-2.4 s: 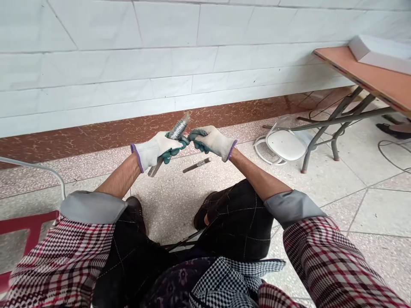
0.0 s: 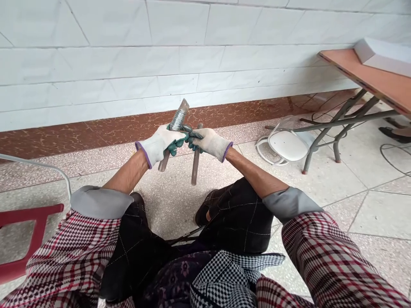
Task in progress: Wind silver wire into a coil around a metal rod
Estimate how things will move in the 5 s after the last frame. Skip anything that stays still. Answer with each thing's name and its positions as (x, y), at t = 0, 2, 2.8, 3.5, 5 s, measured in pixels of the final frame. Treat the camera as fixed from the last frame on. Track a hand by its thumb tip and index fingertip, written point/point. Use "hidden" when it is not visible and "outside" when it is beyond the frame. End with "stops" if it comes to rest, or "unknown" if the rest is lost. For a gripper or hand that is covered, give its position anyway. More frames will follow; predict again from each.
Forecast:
thick rod with silver wire coil: (173, 135) (164, 127) (169, 141) (163, 145) (169, 150)
thin stick with small wire winding: (196, 156) (223, 144) (183, 156) (176, 186) (192, 189)
left hand: (188, 140)/(189, 134) (180, 131)/(176, 129) (185, 145)/(184, 140) (171, 154)/(171, 152) (171, 155)/(175, 153)
right hand: (190, 142)/(187, 144) (217, 137)/(218, 136) (182, 134)/(177, 131) (187, 143)/(187, 144) (193, 146)/(193, 147)

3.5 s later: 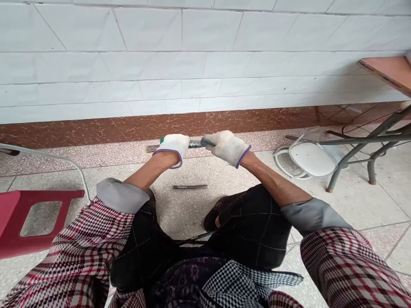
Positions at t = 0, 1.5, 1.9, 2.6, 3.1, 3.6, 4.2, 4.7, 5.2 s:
thick rod with silver wire coil: (181, 145) (186, 150) (193, 139) (191, 148) (191, 135) (196, 148) (188, 138) (188, 149) (197, 138)
thin stick with small wire winding: (190, 187) (206, 192) (214, 182) (195, 178) (212, 179) (204, 175) (208, 178) (210, 176) (197, 180)
left hand: (188, 154)/(188, 152) (188, 155)/(191, 154) (198, 143)/(201, 141) (194, 151)/(195, 151) (196, 141)/(197, 139) (199, 153)/(201, 151) (192, 140)/(194, 140) (190, 156)/(194, 156) (210, 147)/(205, 149)
right hand: (205, 144)/(205, 145) (212, 149)/(211, 150) (212, 137)/(209, 139) (217, 138)/(212, 141) (209, 147)/(206, 150) (219, 138)/(215, 140) (210, 147)/(210, 148) (212, 152)/(213, 155) (213, 132)/(217, 138)

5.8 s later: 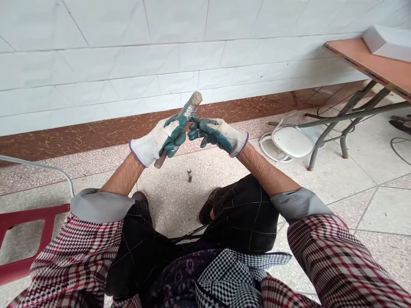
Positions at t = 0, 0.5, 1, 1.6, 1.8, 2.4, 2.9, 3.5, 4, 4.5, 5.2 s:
thick rod with silver wire coil: (177, 132) (172, 127) (168, 123) (175, 123) (174, 122) (182, 129) (181, 133) (188, 138) (184, 133) (180, 133) (171, 125)
thin stick with small wire winding: (189, 175) (192, 177) (188, 177) (184, 175) (183, 177) (182, 178) (187, 177) (175, 179) (184, 170) (185, 189) (187, 184)
left hand: (192, 120)/(192, 128) (183, 112)/(191, 115) (185, 124)/(183, 114) (189, 129)/(187, 109) (188, 128)/(184, 107) (197, 138)/(194, 117) (194, 141)/(198, 114) (191, 138)/(195, 112) (198, 140)/(199, 118) (196, 137)/(197, 125) (188, 125)/(187, 108)
right hand: (197, 121)/(192, 127) (195, 127)/(192, 135) (192, 133)/(191, 139) (187, 135)/(189, 139) (186, 137)/(187, 142) (194, 130)/(193, 131) (206, 122)/(206, 123) (192, 134)/(203, 138) (194, 132)/(195, 131) (203, 114)/(199, 126) (190, 131)/(191, 136)

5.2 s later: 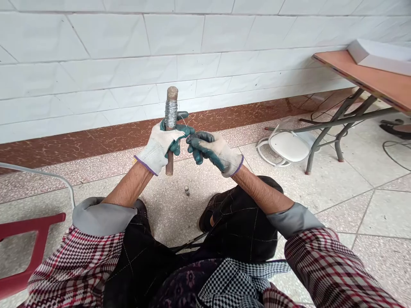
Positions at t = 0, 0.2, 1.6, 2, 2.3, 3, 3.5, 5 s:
thick rod with silver wire coil: (171, 133) (168, 133) (171, 127) (167, 124) (168, 125) (169, 131) (169, 136) hidden
right hand: (189, 139)/(190, 143) (187, 142)/(190, 145) (186, 144)/(189, 147) (197, 138)/(190, 147) (194, 140)/(192, 147) (192, 142)/(190, 147) (192, 148)/(189, 151) (203, 150)/(200, 153)

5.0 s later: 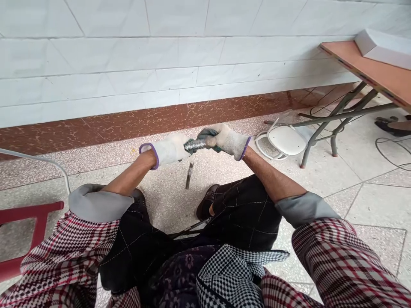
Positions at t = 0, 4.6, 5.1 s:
thick rod with silver wire coil: hidden (165, 145) (174, 137)
thin stick with small wire winding: (189, 175) (191, 178) (196, 163)
right hand: (202, 141)/(199, 144) (188, 146)/(188, 150) (186, 138)/(191, 140)

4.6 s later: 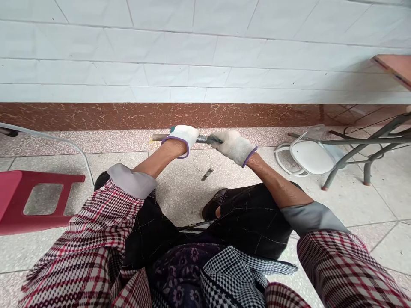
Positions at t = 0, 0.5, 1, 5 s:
thick rod with silver wire coil: (186, 139) (198, 131) (197, 145) (204, 138)
thin stick with small wire winding: (207, 175) (216, 161) (205, 177) (235, 152)
left hand: (192, 150)/(195, 147) (207, 143)/(204, 140) (212, 146)/(207, 146) (209, 145)/(208, 143)
right hand: (210, 143)/(209, 147) (210, 134)/(215, 137) (210, 132)/(215, 139) (229, 132)/(223, 133)

